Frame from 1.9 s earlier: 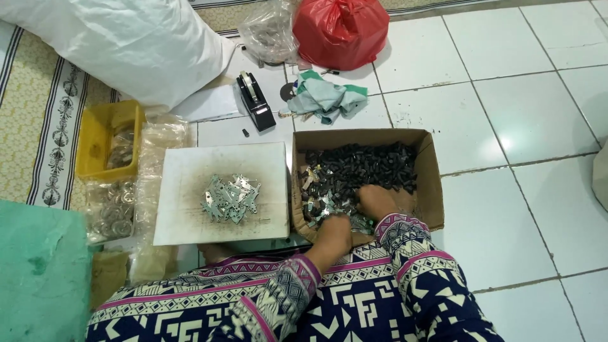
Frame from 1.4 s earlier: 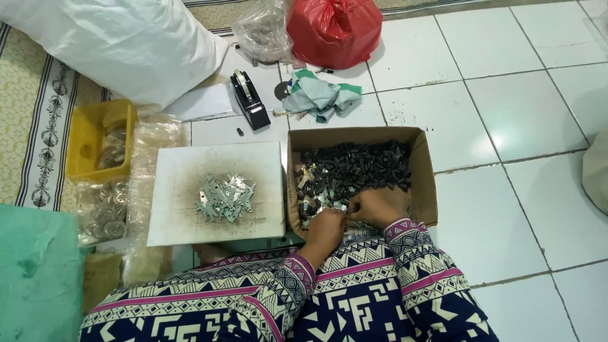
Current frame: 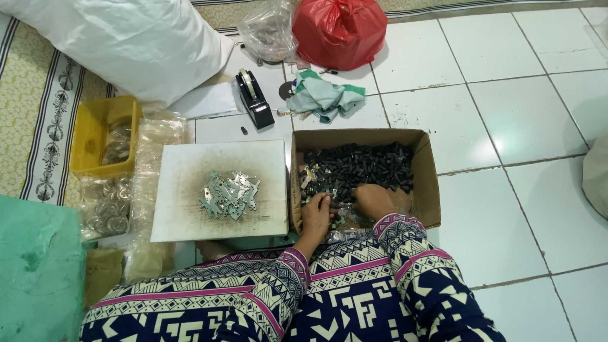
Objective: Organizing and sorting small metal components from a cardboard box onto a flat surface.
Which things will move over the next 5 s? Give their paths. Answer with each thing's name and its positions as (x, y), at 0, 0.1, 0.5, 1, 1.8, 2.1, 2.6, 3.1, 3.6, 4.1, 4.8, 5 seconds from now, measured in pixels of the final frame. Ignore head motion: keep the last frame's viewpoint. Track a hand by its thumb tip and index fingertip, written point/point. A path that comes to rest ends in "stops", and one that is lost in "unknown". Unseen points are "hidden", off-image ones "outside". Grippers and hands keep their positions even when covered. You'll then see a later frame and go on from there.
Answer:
left hand: (327, 199)/(332, 197) (327, 199)/(332, 198) (325, 198)/(331, 198) (319, 198)/(317, 187) (339, 203)/(331, 195) (331, 201)/(328, 194) (331, 202)/(326, 193) (326, 199)/(322, 192) (326, 200)/(323, 190) (336, 203)/(333, 195) (330, 204)/(322, 193) (336, 196)/(328, 193)
right hand: (357, 205)/(360, 199) (355, 203)/(357, 199) (357, 206)/(355, 199) (348, 209)/(345, 206) (344, 208)/(341, 195) (367, 204)/(367, 200) (375, 205)/(375, 204) (368, 202)/(367, 201) (370, 203)/(368, 201) (345, 201)/(344, 196) (359, 203)/(359, 202) (347, 201)/(346, 199)

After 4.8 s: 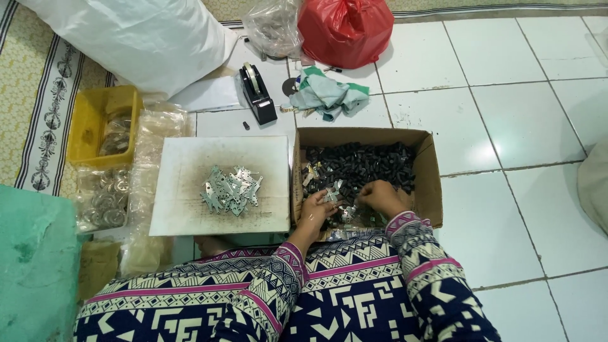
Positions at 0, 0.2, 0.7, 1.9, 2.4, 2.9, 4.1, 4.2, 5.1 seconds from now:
bunch of flat silver metal plates: (333, 193) (336, 191) (334, 192) (334, 192) (333, 192) (335, 191) (323, 198) (311, 196) hidden
left hand: (333, 202)/(324, 191) (339, 194)/(330, 190) (339, 201)/(328, 194) (342, 205)/(329, 194) (340, 204)/(329, 193) (341, 194)/(330, 193) (326, 192)/(314, 187) (308, 193)/(303, 185) (187, 180)/(182, 167)
right hand: (361, 202)/(361, 201) (349, 199)/(348, 197) (385, 194)/(389, 200) (357, 203)/(357, 200) (369, 214)/(373, 209) (355, 211)/(353, 206) (331, 206)/(331, 187) (320, 205)/(320, 188) (272, 180)/(265, 169)

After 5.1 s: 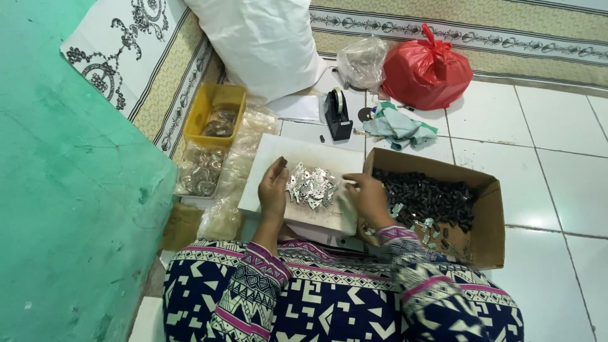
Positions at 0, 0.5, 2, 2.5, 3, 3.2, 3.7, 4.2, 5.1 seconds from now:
left hand: (287, 169)/(281, 159) (393, 222)/(396, 215) (404, 257)/(396, 256) (403, 250)/(399, 234) (402, 244)/(402, 231) (411, 242)/(404, 228) (407, 231)/(404, 237) (407, 228)/(400, 230) (397, 222)/(394, 220)
right hand: (349, 187)/(344, 176) (432, 244)/(430, 239) (417, 256)/(421, 247) (430, 240)/(431, 234) (412, 247)/(417, 245) (411, 238)/(414, 235) (438, 230)/(438, 227) (435, 233)/(438, 234) (408, 240)/(411, 239)

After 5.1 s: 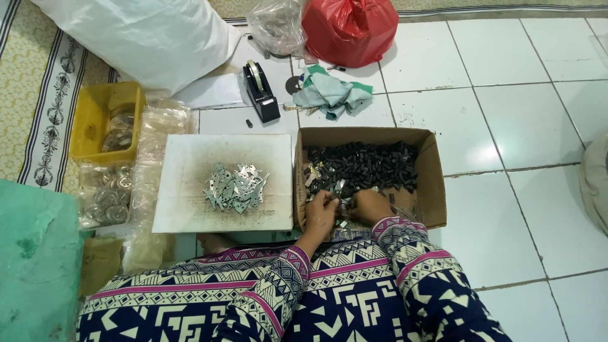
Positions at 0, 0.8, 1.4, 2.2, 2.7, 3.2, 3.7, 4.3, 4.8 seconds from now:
bunch of flat silver metal plates: (334, 195) (332, 192) (334, 192) (333, 194) (332, 203) (331, 213) (330, 223) (327, 217) (330, 214)
left hand: (335, 200)/(333, 198) (330, 200)/(328, 191) (336, 205)/(333, 197) (338, 204)/(334, 195) (353, 220)/(358, 212) (356, 248)/(363, 237) (334, 229)/(330, 218) (317, 212)/(310, 204) (323, 211)/(319, 202)
right hand: (352, 214)/(356, 212) (356, 208)/(356, 208) (353, 221)/(361, 219) (365, 204)/(371, 203) (382, 213)/(380, 208) (398, 224)/(394, 219) (373, 227)/(374, 218) (369, 225)/(371, 217) (366, 221)/(368, 218)

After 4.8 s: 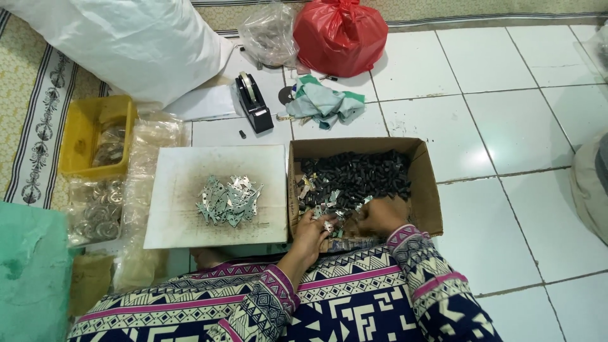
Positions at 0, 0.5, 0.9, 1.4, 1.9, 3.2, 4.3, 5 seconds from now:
bunch of flat silver metal plates: (326, 221) (330, 215) (332, 217) (331, 217) (366, 243) (341, 222) (242, 214) hidden
left hand: (319, 219)/(315, 209) (334, 223)/(331, 217) (336, 224)/(334, 218) (335, 223)/(333, 216) (367, 251)/(372, 240) (343, 231)/(338, 216) (225, 214)/(229, 205) (220, 202)/(224, 190)
right hand: (362, 228)/(364, 224) (350, 222)/(351, 218) (403, 211)/(405, 211) (405, 210)/(408, 210) (420, 232)/(422, 226) (386, 208)/(383, 206) (249, 215)/(252, 209) (329, 201)/(331, 188)

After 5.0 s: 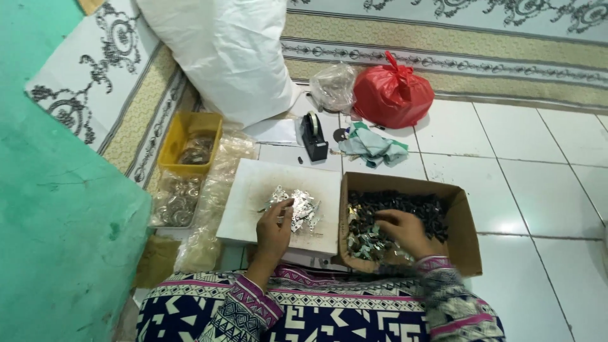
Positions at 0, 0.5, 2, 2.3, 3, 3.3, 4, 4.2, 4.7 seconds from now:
bunch of flat silver metal plates: hidden hidden hidden (427, 243) (413, 239) (398, 237) (293, 212) (284, 209) hidden
left hand: (291, 208)/(294, 200) (400, 244)/(404, 240) (419, 267)/(417, 269) (430, 247)/(419, 241) (413, 235)/(404, 230) (400, 234)/(391, 227) (294, 217)/(282, 206) (280, 211)/(275, 197) (319, 213)/(322, 204)
right hand: (376, 225)/(378, 215) (452, 262)/(446, 256) (441, 264)/(445, 262) (432, 250)/(436, 249) (420, 242)/(420, 234) (406, 239)/(404, 231) (297, 213)/(297, 206) (291, 205)/(290, 197) (385, 219)/(383, 212)

